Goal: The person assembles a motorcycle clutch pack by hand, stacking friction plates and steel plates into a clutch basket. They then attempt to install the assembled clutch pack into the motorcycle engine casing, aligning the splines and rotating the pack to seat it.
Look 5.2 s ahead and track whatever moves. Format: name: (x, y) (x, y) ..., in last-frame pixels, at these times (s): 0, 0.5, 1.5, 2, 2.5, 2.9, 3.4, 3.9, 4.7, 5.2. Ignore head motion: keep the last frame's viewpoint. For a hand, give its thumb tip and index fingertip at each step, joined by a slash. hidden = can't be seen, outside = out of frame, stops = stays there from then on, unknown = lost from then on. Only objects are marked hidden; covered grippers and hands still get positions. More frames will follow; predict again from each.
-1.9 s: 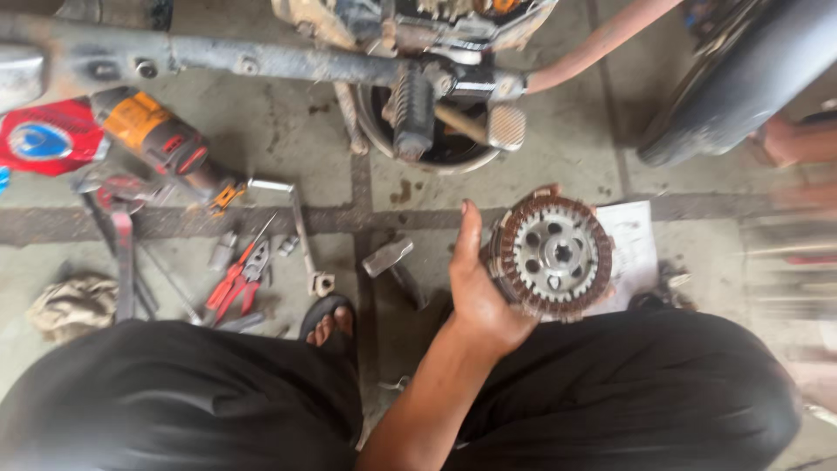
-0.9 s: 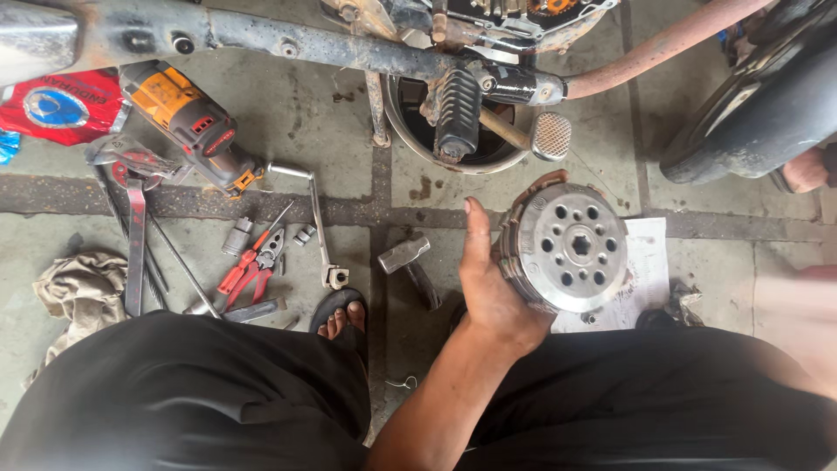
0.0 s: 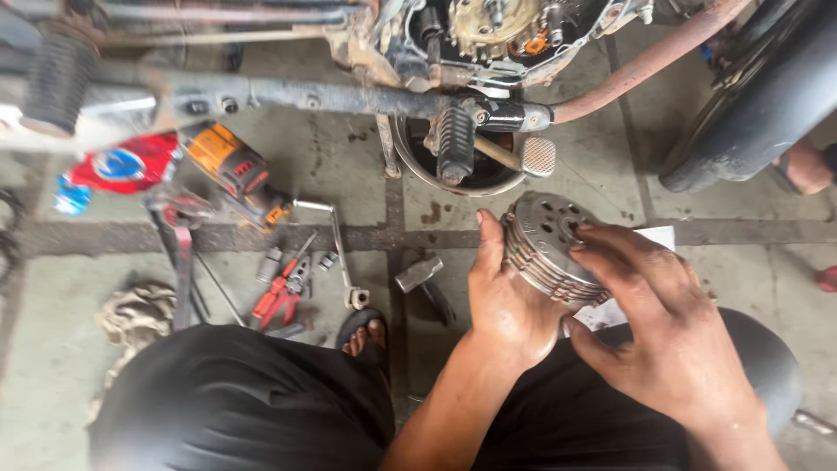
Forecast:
round clutch plate pack: (555, 251) (534, 292) (526, 389) (417, 403) (398, 359) (431, 375) (477, 347) (484, 343) stops
left hand: (477, 216)/(566, 207) (507, 302)/(498, 257) (512, 358)/(515, 339) (404, 338)/(419, 341) (430, 330)/(420, 313) (414, 340)/(417, 318) (467, 327)/(454, 312) (484, 339)/(462, 316) stops
right hand: (579, 322)/(581, 251) (569, 297)/(563, 260) (551, 384)/(523, 377) (679, 414)/(655, 385) (643, 364)/(640, 355) (653, 358)/(654, 347) (525, 379)/(527, 362) (507, 376)/(511, 363) (504, 376)/(524, 399) (511, 373)/(527, 396)

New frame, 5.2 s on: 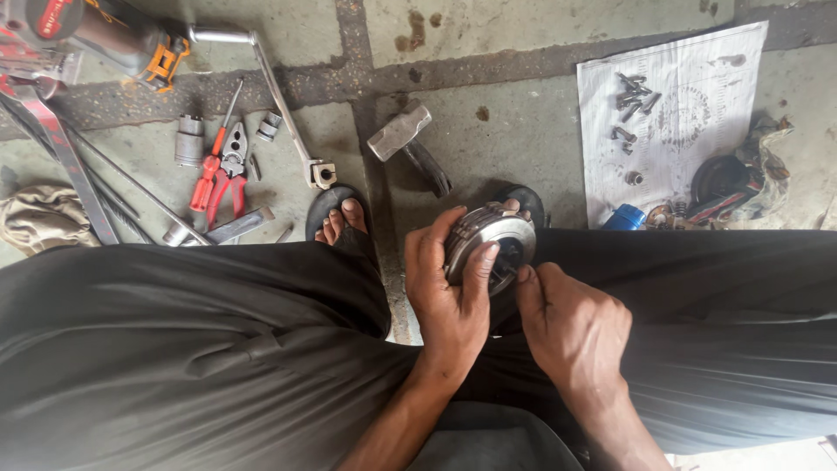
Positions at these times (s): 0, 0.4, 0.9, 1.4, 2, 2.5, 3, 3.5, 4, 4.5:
round clutch plate pack: (492, 250) (490, 249) (492, 250) (493, 255) (493, 256) (493, 256) (474, 255) (405, 227) (418, 227) (486, 251)
left hand: (489, 243)/(460, 213) (489, 243)/(459, 213) (495, 249)/(460, 216) (495, 250)/(462, 217) (496, 250)/(462, 217) (496, 251)/(463, 217) (460, 246)/(440, 220) (390, 202)/(369, 190) (399, 206)/(382, 191) (419, 224)/(453, 209)
right hand: (526, 270)/(543, 297) (509, 281)/(532, 297) (519, 284)/(534, 288) (522, 299)/(553, 272) (520, 297)/(546, 283) (529, 285)/(545, 307) (719, 315)/(716, 308) (669, 212)/(675, 200) (672, 197)/(677, 191) (616, 243)/(624, 222)

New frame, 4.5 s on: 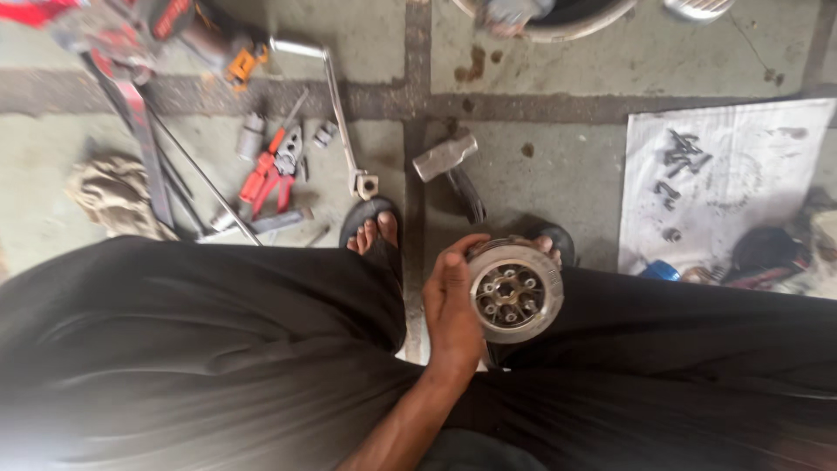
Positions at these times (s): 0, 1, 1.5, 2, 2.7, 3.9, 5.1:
round clutch plate pack: (513, 290) (509, 287) (513, 289) (511, 291) (512, 290) (537, 395) (518, 359)
long steel bolt: hidden (521, 315) (521, 316) hidden hidden (576, 410) hidden
left hand: (452, 254)/(486, 243) (476, 276)/(489, 251) (485, 276)/(494, 249) (484, 280)/(492, 250) (482, 282)/(491, 252) (517, 395)/(527, 346) (430, 290)/(531, 283)
right hand: (647, 307)/(659, 288) (508, 319)/(535, 313) (511, 323)/(533, 320) (513, 324)/(534, 335) (510, 321)/(533, 333) (586, 382)/(555, 331) (563, 382)/(627, 312)

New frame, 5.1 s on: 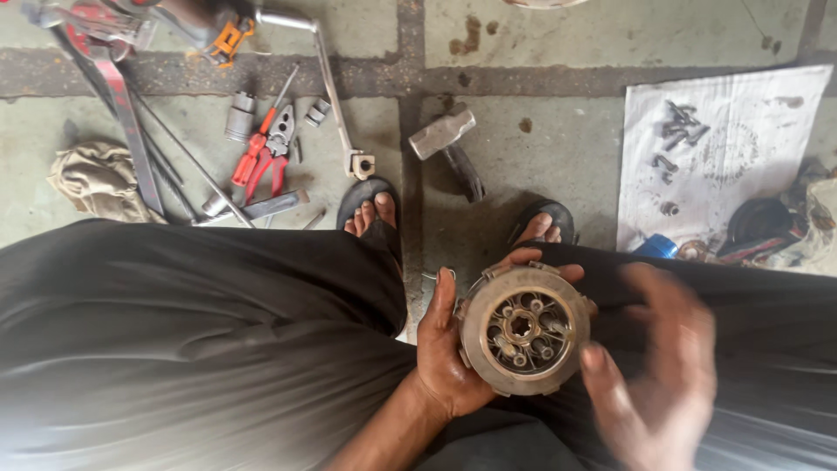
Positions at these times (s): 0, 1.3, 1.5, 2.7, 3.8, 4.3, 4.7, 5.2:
round clutch plate pack: (524, 328) (528, 357) (526, 356) (523, 363) (505, 334) (521, 325) (531, 316) (562, 286)
left hand: (434, 263)/(535, 253) (485, 352)/(541, 272) (483, 355)/(536, 272) (475, 346)/(539, 273) (450, 291)/(514, 269) (471, 276)/(506, 281) (490, 280)/(493, 255) (528, 313)/(536, 292)
right hand: (572, 347)/(633, 276) (557, 364)/(572, 307) (543, 352)/(566, 296) (540, 337)/(540, 299) (541, 344)/(548, 327) (548, 341)/(554, 328) (555, 333)/(564, 318) (585, 296)/(595, 283)

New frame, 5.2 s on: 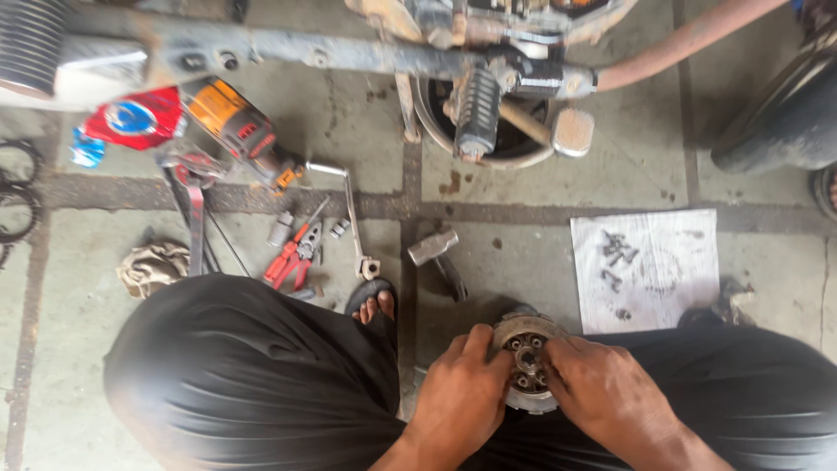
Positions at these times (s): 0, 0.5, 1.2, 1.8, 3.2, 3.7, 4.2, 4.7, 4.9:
round clutch plate pack: (527, 361) (578, 225) (547, 13) outside outside stops
left hand: (502, 385)/(507, 366) (549, 249)/(548, 243) (520, 58)/(522, 43) (505, 27)/(519, 13) (495, 2)/(497, 1) outside (495, 1)/outside outside outside
right hand: (546, 370)/(553, 359) (611, 248)/(623, 238) (575, 45)/(580, 38) (563, 30)/(568, 21) (542, 26)/(548, 16) (538, 23)/(546, 17) stops

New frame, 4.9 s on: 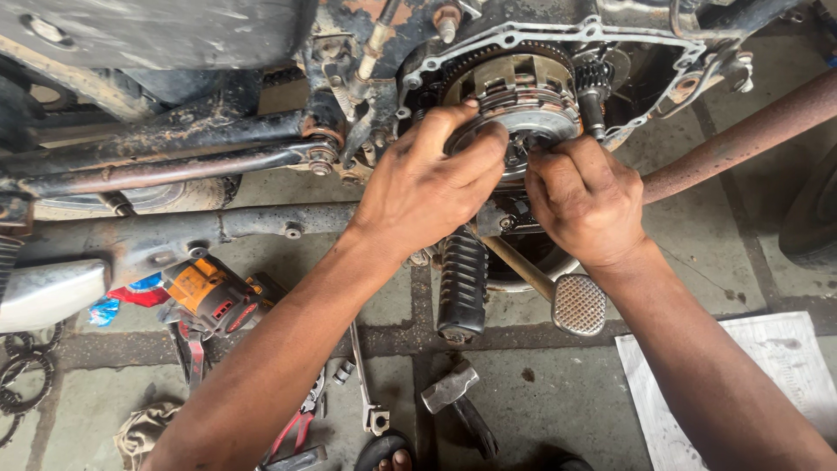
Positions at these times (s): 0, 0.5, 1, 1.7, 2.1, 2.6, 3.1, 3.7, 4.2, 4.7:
left hand: (486, 159)/(487, 147) (489, 158)/(491, 152) (478, 168)/(482, 161) (477, 170)/(487, 161) (474, 174)/(482, 169) (478, 167)/(470, 170) (479, 163)/(476, 165) (472, 175)/(481, 170) (473, 165)/(476, 170) (485, 162)/(485, 164)

